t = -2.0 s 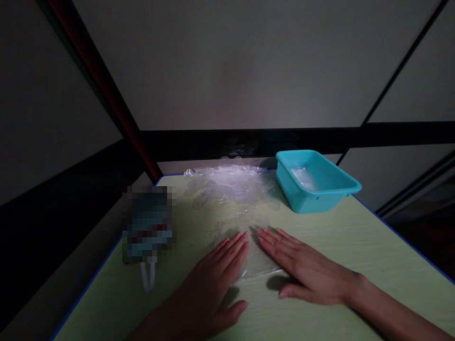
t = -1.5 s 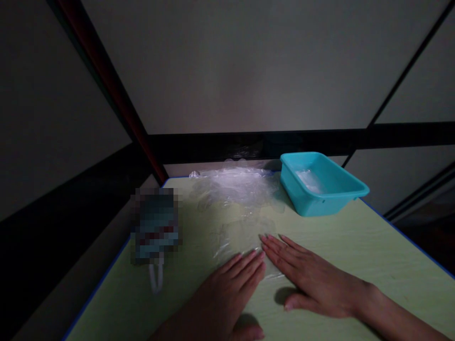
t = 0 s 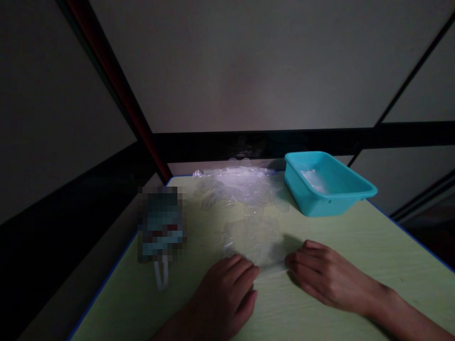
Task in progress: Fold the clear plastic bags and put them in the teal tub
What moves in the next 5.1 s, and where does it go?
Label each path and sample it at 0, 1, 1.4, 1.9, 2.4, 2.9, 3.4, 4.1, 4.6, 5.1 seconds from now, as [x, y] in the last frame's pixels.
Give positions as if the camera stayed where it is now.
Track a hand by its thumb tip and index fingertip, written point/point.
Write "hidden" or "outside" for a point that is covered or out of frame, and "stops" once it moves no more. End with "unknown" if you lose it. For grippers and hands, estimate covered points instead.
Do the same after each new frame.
clear plastic bag: [256, 244] [271, 273] [263, 282] [251, 280] [261, 270] [263, 266] [259, 265] [257, 264] [253, 263] [244, 233]
left hand: [251, 288]/[262, 279] [246, 262]/[241, 273] [242, 245]/[237, 252] [257, 232]/[250, 240] [266, 227]/[267, 224] [265, 273]/[258, 230] [267, 281]/[257, 232] [261, 285]/[254, 236] [249, 289]/[244, 232] [300, 295]/[278, 231]
right hand: [293, 273]/[294, 280] [300, 245]/[304, 255] [289, 249]/[294, 254] [299, 286]/[303, 288] [303, 283]/[311, 294] [275, 258]/[265, 227] [267, 261]/[259, 229] [264, 263]/[259, 230] stops

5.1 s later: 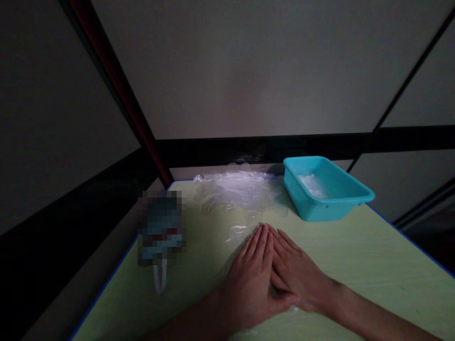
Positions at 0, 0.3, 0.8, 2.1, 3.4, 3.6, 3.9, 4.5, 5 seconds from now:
clear plastic bag: [243, 237] [261, 276] [254, 269] [262, 273] [265, 270] [264, 269] [262, 267] [257, 269] [258, 246]
left hand: [298, 301]/[276, 236] [284, 306]/[265, 239] [257, 304]/[249, 243] [242, 259]/[253, 258] [238, 247]/[245, 266] [238, 248]/[246, 266] [238, 248]/[245, 265] [229, 241]/[235, 262] [229, 240]/[229, 257]
right hand: [263, 268]/[257, 236] [263, 270]/[257, 235] [264, 268]/[258, 235] [278, 253]/[269, 229] [300, 297]/[312, 315] [301, 298]/[312, 314] unknown

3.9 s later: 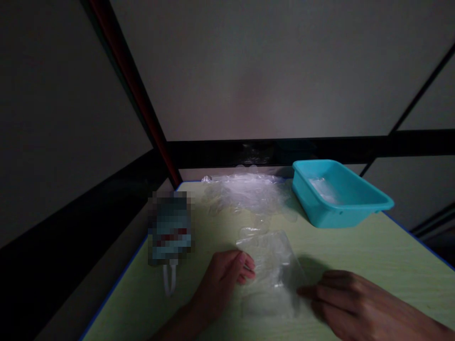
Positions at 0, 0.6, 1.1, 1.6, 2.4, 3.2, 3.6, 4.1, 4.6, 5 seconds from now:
clear plastic bag: [272, 274] [266, 275] [266, 250] [262, 247] [263, 248] [262, 248] [261, 256] [255, 246] stops
left hand: [247, 252]/[253, 270] [238, 245]/[243, 267] [237, 243]/[237, 261] [234, 242]/[228, 244] [240, 254]/[230, 237] [233, 257]/[239, 239] [240, 263]/[249, 244] [275, 336]/[286, 270] [279, 340]/[286, 272] outside/[286, 272]

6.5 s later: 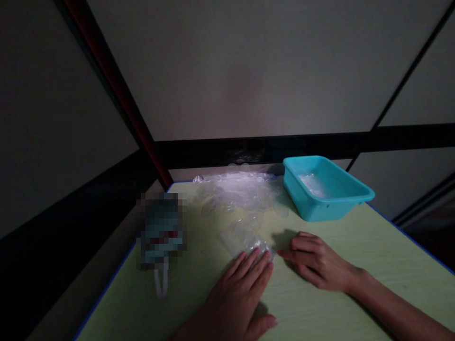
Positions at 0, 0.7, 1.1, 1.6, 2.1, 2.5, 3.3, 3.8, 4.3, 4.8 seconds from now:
clear plastic bag: [247, 243] [253, 254] [251, 253] [251, 251] [255, 256] [255, 252] [254, 246] [251, 243] [251, 241] [251, 247]
left hand: [268, 328]/[275, 267] [247, 284]/[254, 247] [236, 260]/[241, 237] [245, 272]/[255, 272] [248, 287]/[257, 274] [247, 299]/[261, 268] [242, 249]/[242, 256] [244, 257]/[233, 229] [238, 245]/[228, 229] [257, 275]/[254, 236]
right hand: [291, 262]/[277, 262] [285, 263]/[275, 261] [286, 261]/[278, 258] [273, 260]/[278, 265] [282, 278]/[269, 273] [277, 269]/[273, 272] [262, 241]/[263, 231] [259, 232]/[258, 221] [263, 226]/[262, 225] [256, 254]/[242, 228]

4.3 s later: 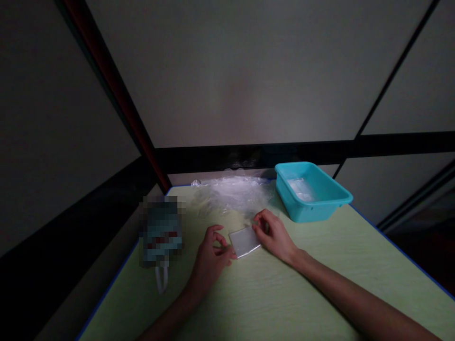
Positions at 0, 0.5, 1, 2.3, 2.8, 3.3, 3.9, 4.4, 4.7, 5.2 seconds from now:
clear plastic bag: [245, 242] [245, 247] [244, 247] [247, 244] [248, 244] [244, 241] [245, 242] [245, 240] [248, 237] [260, 212]
left hand: [233, 245]/[224, 230] [250, 273]/[248, 237] [253, 277]/[245, 238] [250, 278]/[249, 242] [246, 276]/[248, 240] [238, 265]/[243, 248] [238, 248]/[236, 255] [242, 246]/[238, 253] [245, 250]/[243, 256] [253, 228]/[252, 231]
right hand: [256, 227]/[255, 226] [249, 253]/[237, 230] [247, 257]/[237, 231] [247, 266]/[243, 231] [250, 266]/[245, 230] [255, 249]/[249, 247] [251, 242]/[257, 228] [252, 245]/[251, 243] [254, 238]/[256, 237] [267, 208]/[269, 210]

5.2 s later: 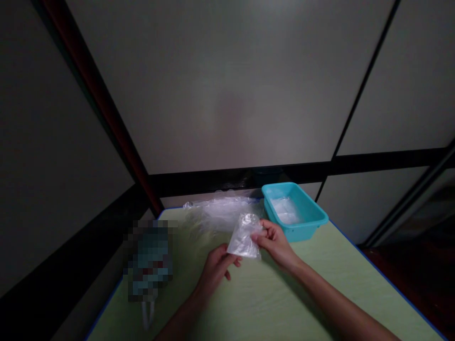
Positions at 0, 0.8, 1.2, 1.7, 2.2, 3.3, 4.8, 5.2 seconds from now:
clear plastic bag: [245, 237] [290, 209] [281, 218] [266, 246] [267, 245] [278, 228] [293, 213] [290, 212]
teal plastic tub: [293, 211] [286, 220] [281, 226] [282, 251] [283, 254] [286, 228] [298, 212] [298, 212]
right hand: [250, 235]/[253, 235] [296, 202]/[292, 201] [288, 210]/[285, 209] [285, 243]/[272, 248] [287, 260]/[274, 270] [296, 228]/[284, 225] [294, 230]/[284, 215] [260, 250]/[250, 245]

